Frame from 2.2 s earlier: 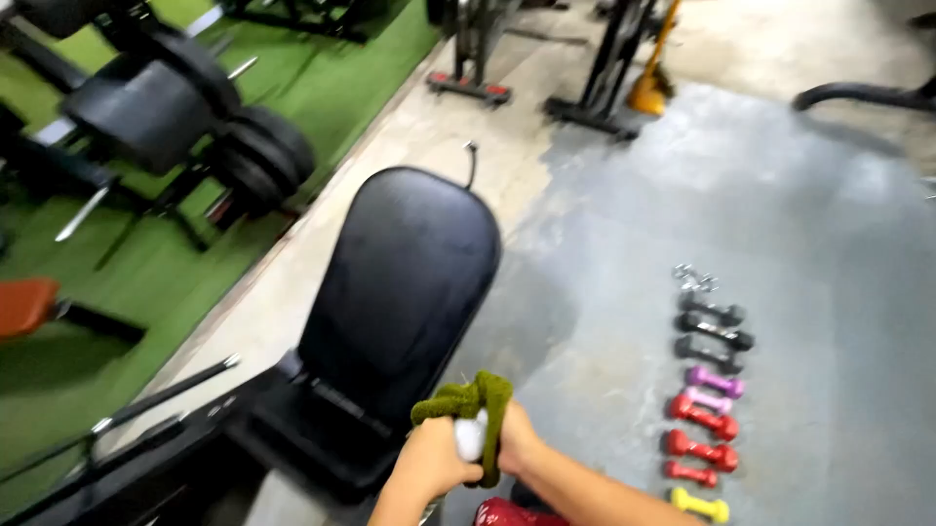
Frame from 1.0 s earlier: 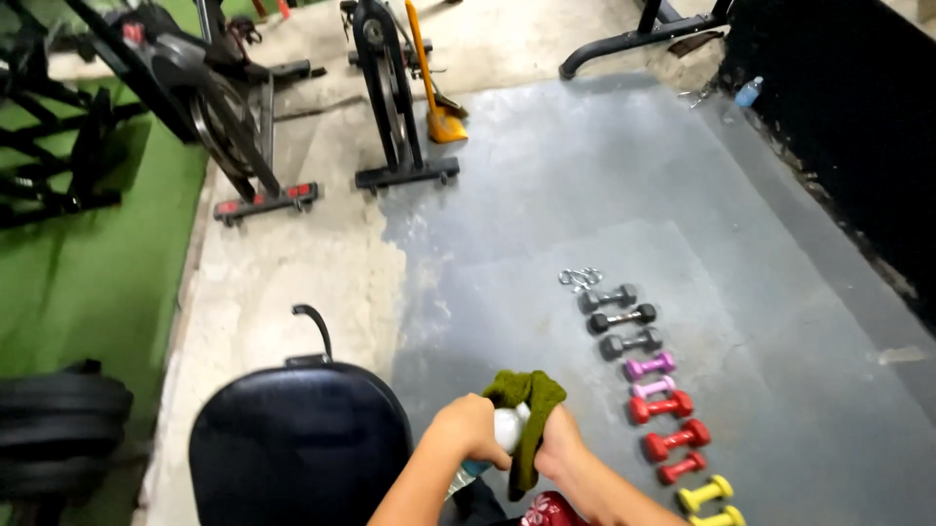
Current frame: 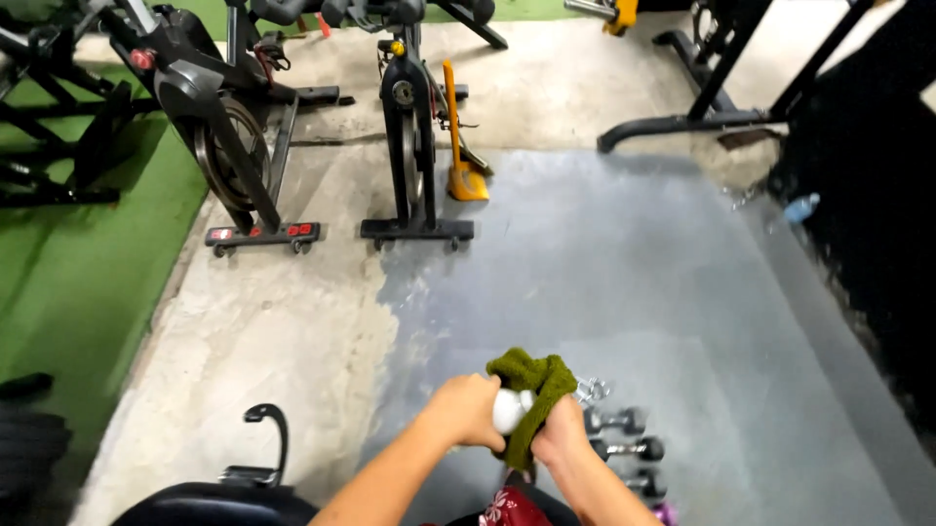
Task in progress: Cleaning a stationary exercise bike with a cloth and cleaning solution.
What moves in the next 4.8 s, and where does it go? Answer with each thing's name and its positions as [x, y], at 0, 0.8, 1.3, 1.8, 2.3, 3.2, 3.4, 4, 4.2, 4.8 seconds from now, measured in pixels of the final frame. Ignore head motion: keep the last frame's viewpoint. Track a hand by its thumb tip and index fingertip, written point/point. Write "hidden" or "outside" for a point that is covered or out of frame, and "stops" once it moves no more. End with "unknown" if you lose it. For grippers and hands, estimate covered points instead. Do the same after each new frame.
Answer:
olive green cloth: [537, 389] [544, 171] [493, 20] [472, 47] [474, 28] [473, 15] [478, 34] [469, 35] [470, 35] [465, 29]
clear plastic bottle with white cap: [502, 415] [468, 160] [406, 23] [419, 11] [428, 16] [426, 30] [426, 32] [429, 28] stops
left hand: [496, 448]/[487, 405] [486, 171]/[469, 139] [423, 26]/[401, 5] [437, 7]/outside [445, 15]/[419, 5] [441, 31]/[416, 17] [439, 36]/[413, 20] [441, 30]/[418, 16] stops
right hand: [545, 371]/[525, 370] [568, 139]/[538, 137] outside [463, 31]/[452, 45] [463, 19]/[460, 35] [486, 13]/[475, 16] [489, 14]/[475, 19] [460, 13]/[455, 12] [455, 11]/[451, 5] [472, 25]/[459, 34]

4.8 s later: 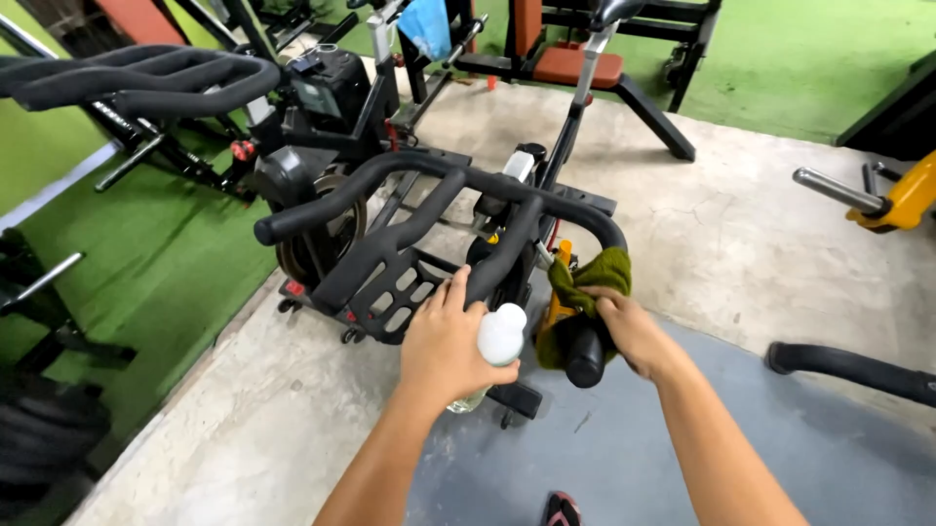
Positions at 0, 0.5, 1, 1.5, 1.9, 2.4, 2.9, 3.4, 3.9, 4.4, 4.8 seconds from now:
olive green cloth: [588, 295] [599, 295] [576, 218] [568, 218] [607, 231] [612, 337] [583, 312] [566, 353] [769, 448] [827, 433] [816, 252]
clear plastic bottle with white cap: [493, 351] [488, 350] [494, 339] [500, 339] [490, 341] [490, 354] [483, 362] [498, 372] [738, 473] [764, 466] [762, 314]
left hand: [510, 366]/[481, 322] [496, 371]/[464, 330] [499, 362]/[469, 325] [506, 361]/[475, 321] [502, 364]/[469, 316] [504, 384]/[470, 316] [501, 387]/[471, 329] [519, 389]/[489, 336] [780, 496]/[731, 419] [794, 492]/[774, 457] [780, 331]/[753, 288]
right hand: [600, 300]/[579, 292] [581, 296]/[579, 282] [569, 235]/[550, 208] [574, 236]/[565, 192] [600, 246]/[636, 224] [600, 304]/[611, 330] [567, 357]/[579, 338] [595, 416]/[584, 392] [820, 418]/[768, 407] [863, 415]/[820, 401] [872, 226]/[820, 221]

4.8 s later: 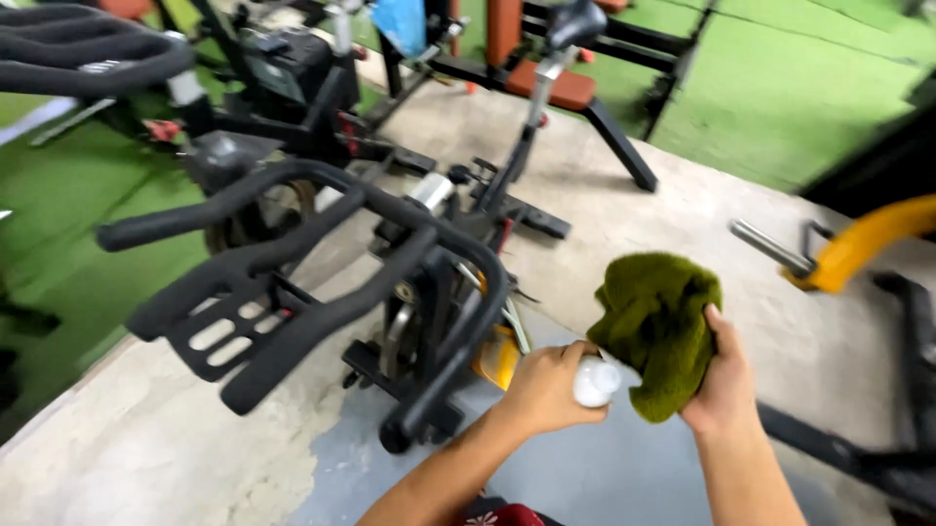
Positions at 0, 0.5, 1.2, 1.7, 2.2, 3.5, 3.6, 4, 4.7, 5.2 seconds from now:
olive green cloth: [658, 327] [462, 223] [451, 232] [478, 229] [453, 158] [402, 252] [404, 246] [464, 207] [406, 204] [382, 196]
clear plastic bottle with white cap: [594, 384] [544, 285] [530, 259] [523, 275] [519, 293] [533, 264] [531, 265] [532, 273] [538, 274] [544, 272]
left hand: [605, 406]/[593, 355] [560, 294]/[527, 263] [556, 250]/[518, 246] [547, 266]/[508, 255] [544, 289]/[507, 270] [543, 247]/[499, 247] [542, 248]/[498, 251] [544, 255]/[502, 257] [549, 255]/[513, 260] [554, 254]/[518, 264]
right hand: [708, 309]/[669, 295] [470, 254]/[462, 206] [432, 209]/[443, 229] [464, 214]/[476, 231] [474, 168]/[464, 174] [398, 228]/[390, 233] [412, 227]/[398, 226] [475, 162]/[463, 178] [412, 206]/[389, 186] [375, 188]/[360, 172]

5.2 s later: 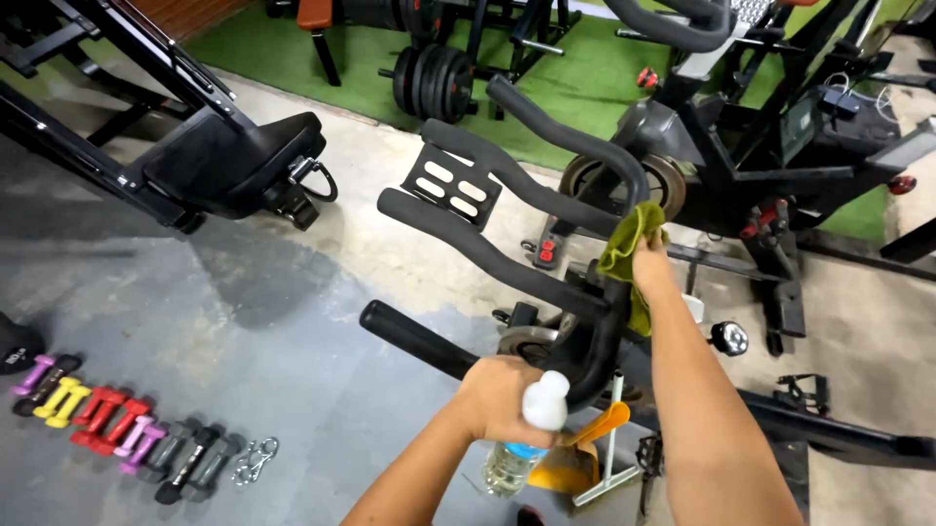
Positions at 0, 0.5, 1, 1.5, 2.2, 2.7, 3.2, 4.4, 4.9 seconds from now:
olive green cloth: [632, 248] [629, 289] [667, 406] [707, 340] [652, 282] [646, 343] [758, 314] [706, 334] [704, 353]
clear plastic bottle with white cap: [529, 432] [532, 424] [603, 426] [604, 420] [604, 428] [611, 413] [617, 401] [619, 389] [621, 384]
left hand: [553, 442]/[537, 400] [558, 433]/[545, 388] [618, 463]/[612, 402] [623, 434]/[616, 390] [626, 442]/[610, 391] [641, 428]/[624, 375] [638, 421]/[628, 367] [636, 408]/[623, 367] [637, 407]/[628, 363]
right hand: [633, 236]/[652, 217] [635, 317]/[646, 320] [695, 431]/[661, 395] [748, 330]/[726, 311] [650, 270]/[661, 286] [666, 372]/[668, 350] [746, 338]/[755, 316] [669, 366]/[679, 349] [724, 361]/[707, 342]

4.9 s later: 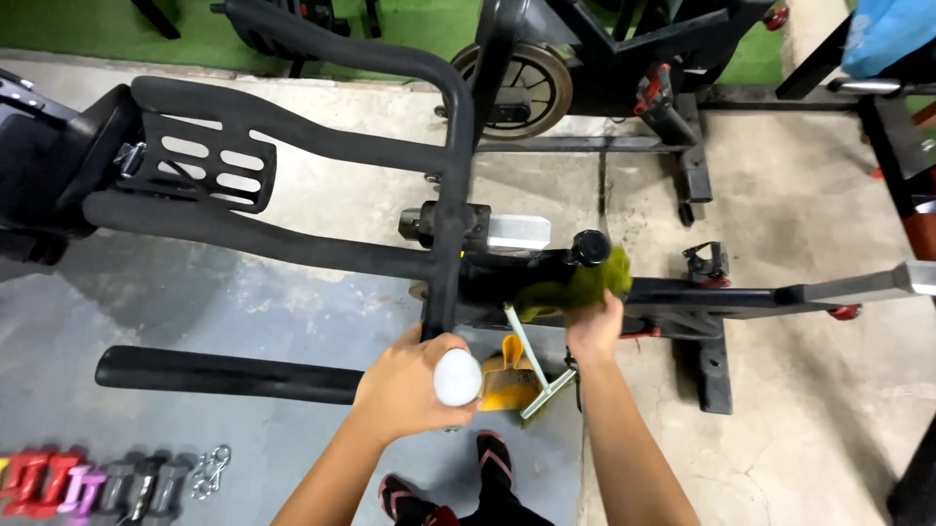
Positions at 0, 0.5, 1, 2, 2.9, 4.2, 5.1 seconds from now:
olive green cloth: [588, 285] [552, 286] [522, 294] [432, 258] [427, 354] outside [78, 445]
clear plastic bottle with white cap: [456, 383] [453, 382] [455, 401] [348, 485] [336, 488] outside outside
left hand: [476, 405]/[462, 356] [470, 405]/[456, 356] [477, 424]/[461, 368] [360, 493]/[353, 423] [355, 499]/[347, 435] outside outside/[8, 462]
right hand: [606, 290]/[590, 272] [570, 262]/[549, 250] [569, 283]/[549, 264] [426, 269]/[430, 248] [445, 394]/[447, 362] outside [91, 415]/[78, 414]

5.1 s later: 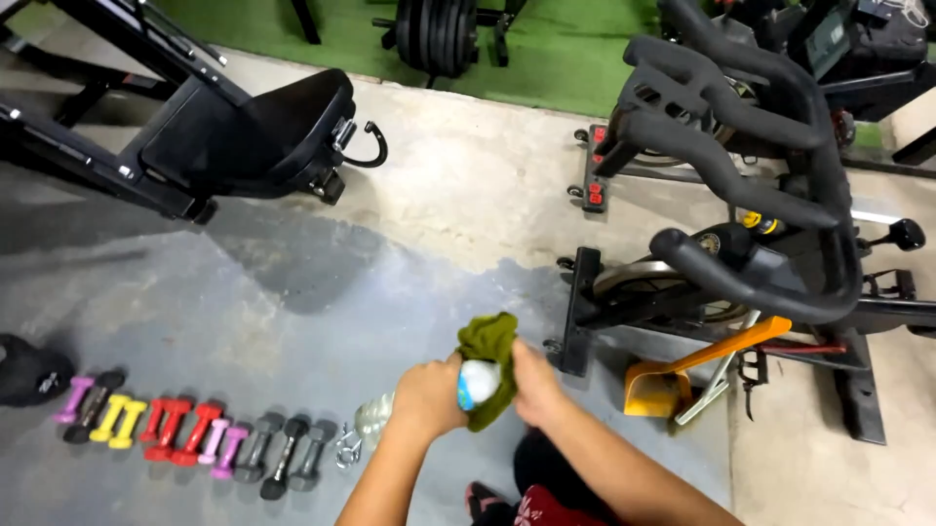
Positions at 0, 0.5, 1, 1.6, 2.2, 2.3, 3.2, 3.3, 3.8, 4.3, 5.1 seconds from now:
olive green cloth: [490, 362] [416, 255] [485, 124] outside [665, 76] [678, 72] [731, 138] [729, 141] [697, 121] [681, 27] [684, 124]
clear plastic bottle with white cap: [431, 400] [372, 293] [455, 142] [538, 26] [570, 73] [565, 72] outside outside [595, 17] [597, 22] [583, 37]
left hand: [462, 415]/[457, 366] [404, 303]/[394, 266] [460, 156]/[458, 127] [530, 44]/[558, 16] [550, 84]/[582, 65] [545, 84]/[577, 66] [595, 6]/outside [600, 14]/outside [576, 29]/[618, 12] [575, 29]/[611, 19] [565, 47]/[604, 29]
right hand: [509, 334]/[482, 335] [425, 237]/[408, 241] [503, 124]/[486, 118] outside [666, 52]/[695, 64] [677, 53]/[699, 73] [746, 122]/[759, 131] [742, 129]/[756, 138] [703, 105]/[710, 125] [670, 15]/[675, 47] [713, 92]/[715, 104]

